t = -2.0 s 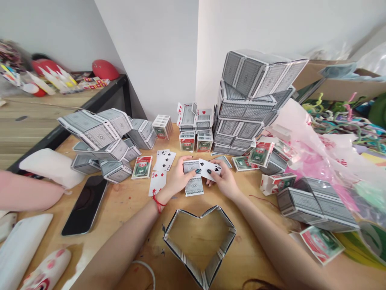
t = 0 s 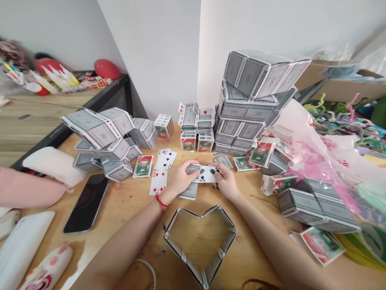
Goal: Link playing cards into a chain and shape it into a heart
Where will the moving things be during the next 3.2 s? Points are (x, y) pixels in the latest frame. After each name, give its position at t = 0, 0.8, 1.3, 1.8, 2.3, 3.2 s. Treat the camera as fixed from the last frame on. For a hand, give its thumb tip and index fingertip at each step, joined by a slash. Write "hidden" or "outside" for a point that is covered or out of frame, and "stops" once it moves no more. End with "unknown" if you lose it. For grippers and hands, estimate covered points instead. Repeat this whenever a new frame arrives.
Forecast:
right hand: (212, 169)/(210, 168) (211, 171)/(215, 166) (212, 171)/(215, 166) (209, 171)/(212, 170) (210, 174)/(211, 185) (206, 174)/(207, 183)

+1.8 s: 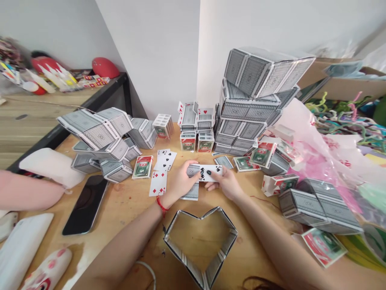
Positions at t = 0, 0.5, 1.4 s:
right hand: (209, 172)/(212, 171) (210, 175)/(212, 186) (206, 175)/(207, 184)

